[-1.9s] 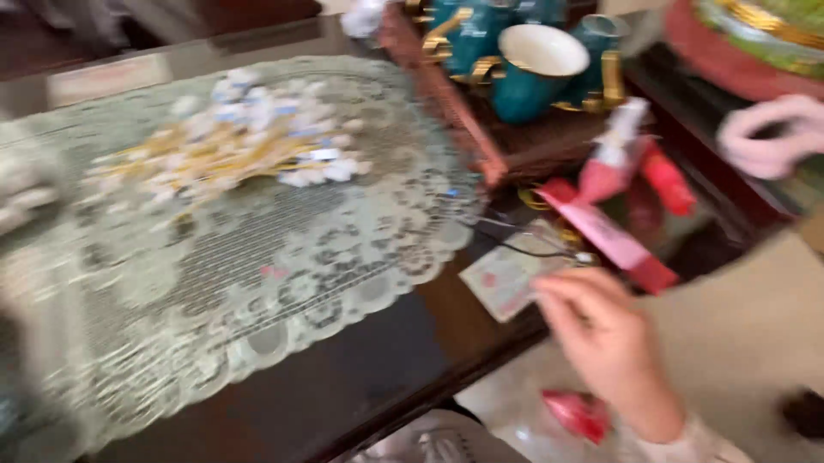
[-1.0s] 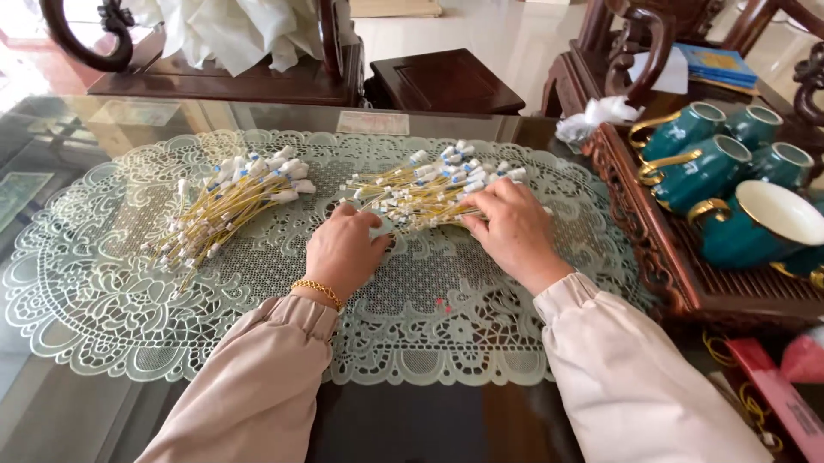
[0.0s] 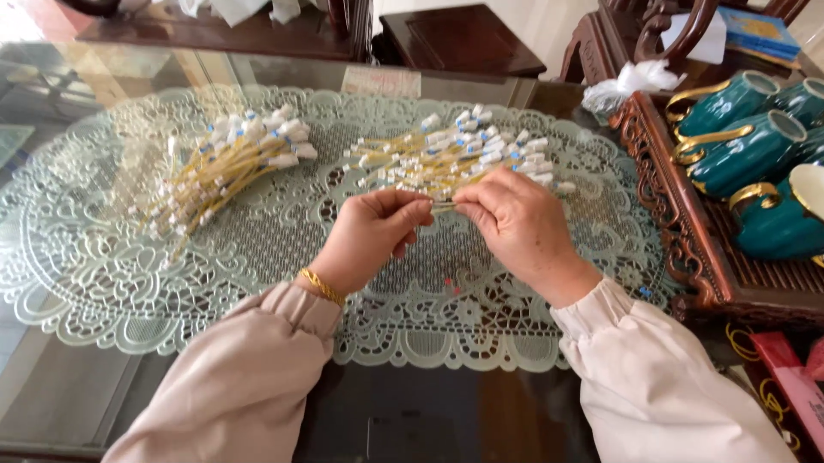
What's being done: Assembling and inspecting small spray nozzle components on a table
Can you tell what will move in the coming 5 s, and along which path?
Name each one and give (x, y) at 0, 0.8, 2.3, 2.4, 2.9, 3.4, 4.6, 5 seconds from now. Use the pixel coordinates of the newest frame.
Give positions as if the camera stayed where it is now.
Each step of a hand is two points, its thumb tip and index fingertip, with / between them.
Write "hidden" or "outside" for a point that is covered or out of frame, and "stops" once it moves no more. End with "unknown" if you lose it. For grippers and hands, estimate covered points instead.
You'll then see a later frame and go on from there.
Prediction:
yellow tube with white nozzle: (444, 206) (451, 210) (452, 233) (451, 233) (453, 225) (458, 222) (460, 229) (455, 229)
left hand: (429, 208)/(430, 211) (422, 220)/(424, 216) (441, 233)/(440, 229) (440, 233)/(440, 229) (433, 223)/(434, 219) (430, 219)/(432, 213) (449, 237)/(452, 230) (448, 238)/(451, 232)
right hand: (455, 202)/(458, 201) (451, 285)/(455, 288) (463, 240)/(458, 230) (462, 244)/(457, 235) (462, 245)/(455, 243) (471, 254)/(462, 254) (473, 219)/(461, 231) (462, 222)/(456, 235)

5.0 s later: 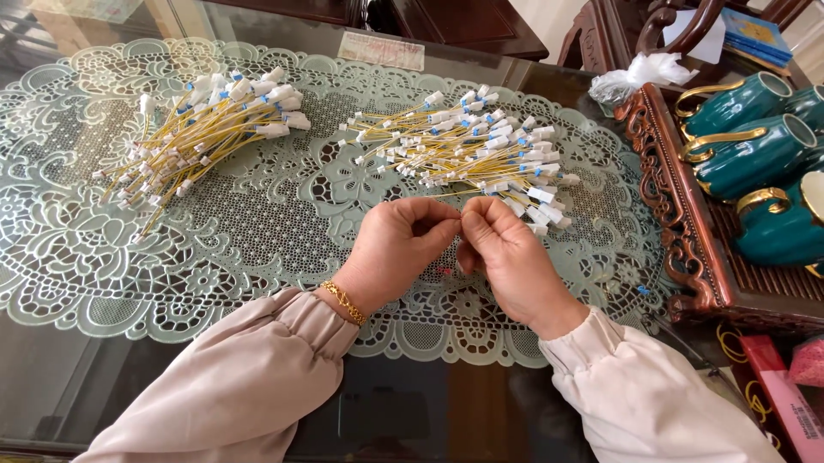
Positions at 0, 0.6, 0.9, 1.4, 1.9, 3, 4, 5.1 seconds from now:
yellow tube with white nozzle: (461, 217) (464, 215) (458, 221) (460, 219) (457, 224) (404, 134) hidden hidden
yellow tube with white nozzle: (461, 193) (461, 193) (461, 193) (461, 193) (461, 193) (461, 193) (451, 197) (443, 215)
left hand: (453, 227)/(456, 220) (454, 222)/(457, 222) (456, 228)/(460, 230) (452, 223)/(454, 215) (452, 225)/(449, 199) (396, 170)/(392, 133) (411, 196)/(416, 188) (417, 192)/(425, 187)
right hand: (469, 210)/(461, 224) (477, 206)/(467, 208) (465, 219)/(458, 215) (469, 213)/(465, 213) (466, 224)/(463, 223) (490, 177)/(485, 171) (478, 199)/(491, 199) (438, 268)/(446, 261)

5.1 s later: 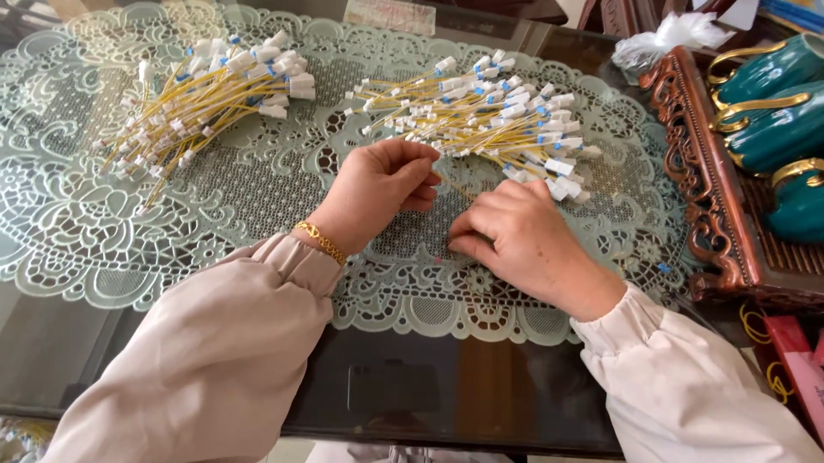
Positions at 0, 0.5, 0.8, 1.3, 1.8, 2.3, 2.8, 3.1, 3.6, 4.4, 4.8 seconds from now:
left hand: (428, 162)/(436, 158) (430, 168)/(440, 164) (430, 168)/(439, 165) (435, 172)/(441, 167) (449, 178)/(448, 175) (457, 183)/(453, 169) (461, 188)/(454, 172) (463, 190)/(456, 172) (462, 184)/(457, 165) (460, 190)/(460, 169) (458, 184)/(459, 162)
right hand: (450, 242)/(458, 235) (445, 233)/(449, 233) (444, 232)/(444, 233) (462, 211)/(458, 210) (491, 181)/(485, 186) (478, 182)/(469, 181) (474, 184)/(465, 183) (474, 186)/(470, 187) stops

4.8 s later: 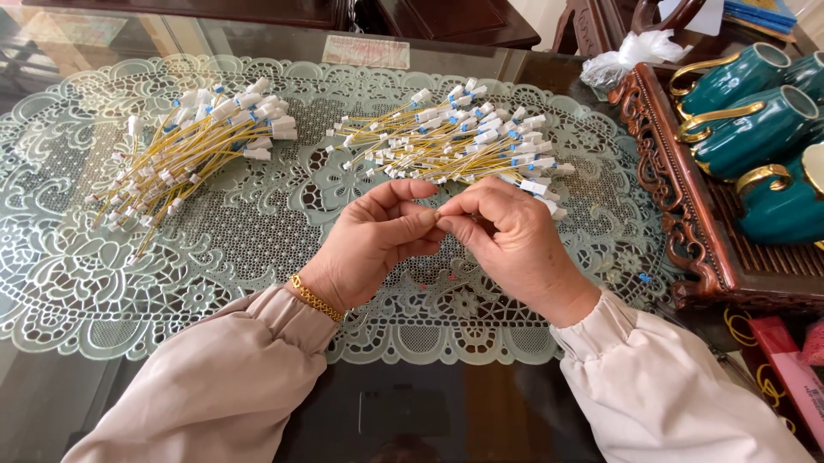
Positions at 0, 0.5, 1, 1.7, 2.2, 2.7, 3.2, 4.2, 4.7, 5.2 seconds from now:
yellow tube with white nozzle: (438, 216) (441, 221) (439, 219) (440, 223) (461, 224) (360, 142) (215, 149) hidden hidden hidden
yellow tube with white nozzle: hidden hidden hidden hidden hidden hidden (463, 175) (454, 201) (457, 204) (450, 202)
left hand: (432, 216)/(432, 193) (436, 220)/(438, 195) (432, 211)/(434, 192) (430, 217)/(427, 198) (432, 217)/(430, 195) (350, 157)/(339, 124) (151, 162)/(132, 135) (417, 191)/(419, 194) (422, 197)/(424, 198) (446, 215)/(451, 210)
right hand: (441, 214)/(441, 215) (443, 218)/(441, 217) (443, 216)/(444, 215) (444, 222)/(445, 221) (455, 226)/(449, 223) (481, 167)/(474, 161) (474, 170)/(469, 157) (432, 259)/(435, 263) (410, 282)/(426, 276) (460, 199)/(448, 217)

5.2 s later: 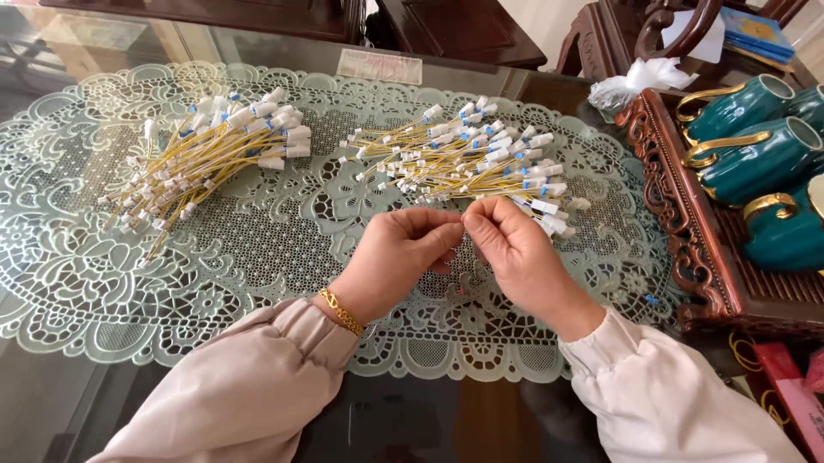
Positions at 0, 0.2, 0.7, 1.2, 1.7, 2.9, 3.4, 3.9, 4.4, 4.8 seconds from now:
yellow tube with white nozzle: (463, 217) (462, 221) (464, 221) (463, 220) (457, 224) (453, 222) (457, 219) (456, 216) (190, 136) hidden
left hand: (459, 230)/(463, 225) (457, 231)/(462, 227) (454, 222)/(459, 225) (459, 226)/(464, 226) (444, 215)/(448, 220) (445, 212)/(449, 229) (447, 210)/(455, 226) (452, 213)/(455, 225) (124, 121)/(138, 136) (282, 158)/(284, 143)
right hand: (474, 215)/(461, 232) (475, 214)/(465, 227) (477, 218)/(463, 218) (471, 217)/(464, 215) (470, 218)/(468, 218) (463, 224)/(459, 221) (469, 224)/(463, 224) (467, 221)/(457, 218) (475, 188)/(474, 174) (479, 169)/(475, 163)

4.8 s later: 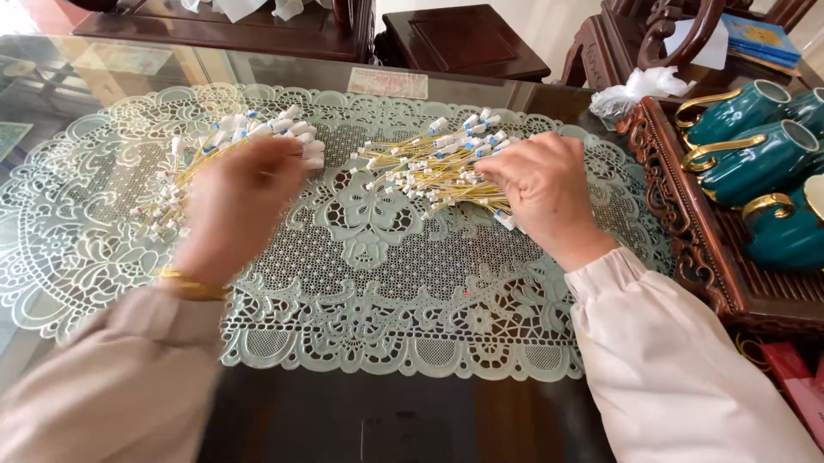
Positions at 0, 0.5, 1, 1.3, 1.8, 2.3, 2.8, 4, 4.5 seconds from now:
yellow tube with white nozzle: (466, 170) (462, 221) (470, 220) (468, 227) (478, 236) (472, 239) (470, 240) (465, 240) (462, 240)
left hand: (300, 169)/(301, 155) (450, 221)/(448, 221) (442, 224)/(438, 224) (452, 237)/(454, 234) (473, 244)/(474, 247) (470, 239)/(474, 245) (469, 241)/(471, 244) (453, 226)/(462, 245) (456, 227)/(464, 247)
right hand: (483, 176)/(478, 170) (472, 237)/(470, 228) (457, 292)/(471, 289) (484, 234)/(475, 246) (489, 219)/(484, 240) (477, 232)/(473, 235) (473, 238)/(471, 234) (475, 240)/(476, 240) (472, 242)/(467, 238)

